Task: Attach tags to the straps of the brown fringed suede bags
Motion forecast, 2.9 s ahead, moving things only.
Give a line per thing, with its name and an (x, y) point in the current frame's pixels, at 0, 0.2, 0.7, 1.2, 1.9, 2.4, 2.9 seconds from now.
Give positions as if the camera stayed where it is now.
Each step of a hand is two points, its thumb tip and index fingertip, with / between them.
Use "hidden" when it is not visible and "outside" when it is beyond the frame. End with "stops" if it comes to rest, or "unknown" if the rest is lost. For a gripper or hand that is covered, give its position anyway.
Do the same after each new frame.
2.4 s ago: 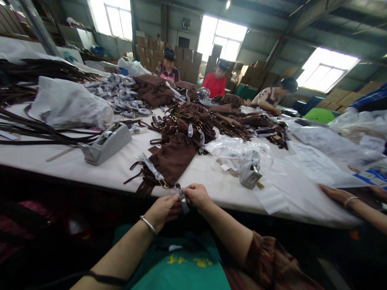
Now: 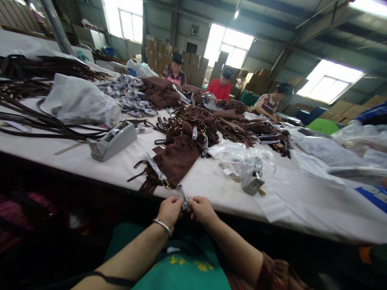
translucent plastic strap sleeve: (184, 198) (183, 196) (183, 194) (182, 191) (177, 195) (161, 209) (160, 211)
left hand: (186, 198)/(183, 203) (185, 196)/(183, 201) (186, 193)/(184, 197) (185, 190)/(186, 194) (177, 190)/(175, 195) (169, 209)/(166, 215) (168, 210)/(165, 215)
right hand: (189, 202)/(189, 208) (190, 198)/(190, 204) (188, 196)/(188, 202) (187, 194)/(186, 199) (184, 205)/(181, 210) (169, 209)/(159, 205) (166, 205)/(160, 204)

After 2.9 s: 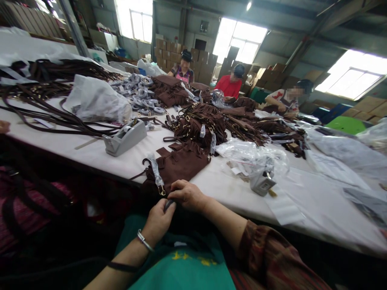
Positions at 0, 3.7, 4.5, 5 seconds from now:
translucent plastic strap sleeve: (168, 205) (176, 193) stops
left hand: (176, 204)/(173, 210) (176, 196)/(174, 203) (174, 199)/(177, 202) (172, 201)/(172, 198)
right hand: (174, 200)/(168, 199) (269, 187)/(268, 188) (177, 196)/(178, 203) (175, 196)/(177, 204)

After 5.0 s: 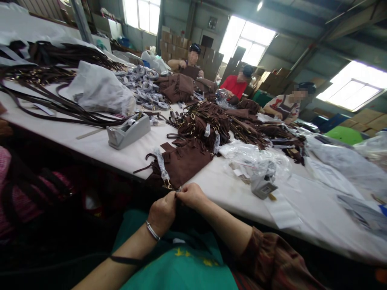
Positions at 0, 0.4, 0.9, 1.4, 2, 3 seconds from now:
translucent plastic strap sleeve: (178, 191) (180, 195) (181, 198) (182, 200) hidden hidden
left hand: (175, 199)/(175, 196) (180, 196)/(179, 198) (178, 199)/(178, 201) (181, 202)/(181, 209) (182, 208)/(181, 212) (186, 199)/(182, 206)
right hand: (178, 194)/(180, 201) (183, 202)/(180, 204) (179, 204)/(179, 203) (184, 206)/(184, 209) (175, 201)/(174, 203) (182, 202)/(184, 205)

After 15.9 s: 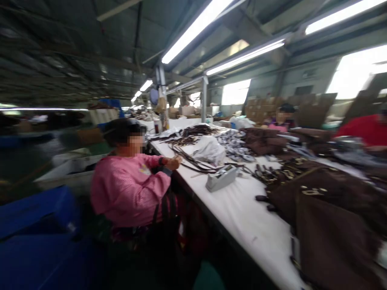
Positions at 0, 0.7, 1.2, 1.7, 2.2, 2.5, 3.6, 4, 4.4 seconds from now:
brown fringed suede bag: (336, 246) (352, 250) (368, 255) (364, 253) (359, 250) (357, 251) (345, 245) (347, 244) (340, 243)

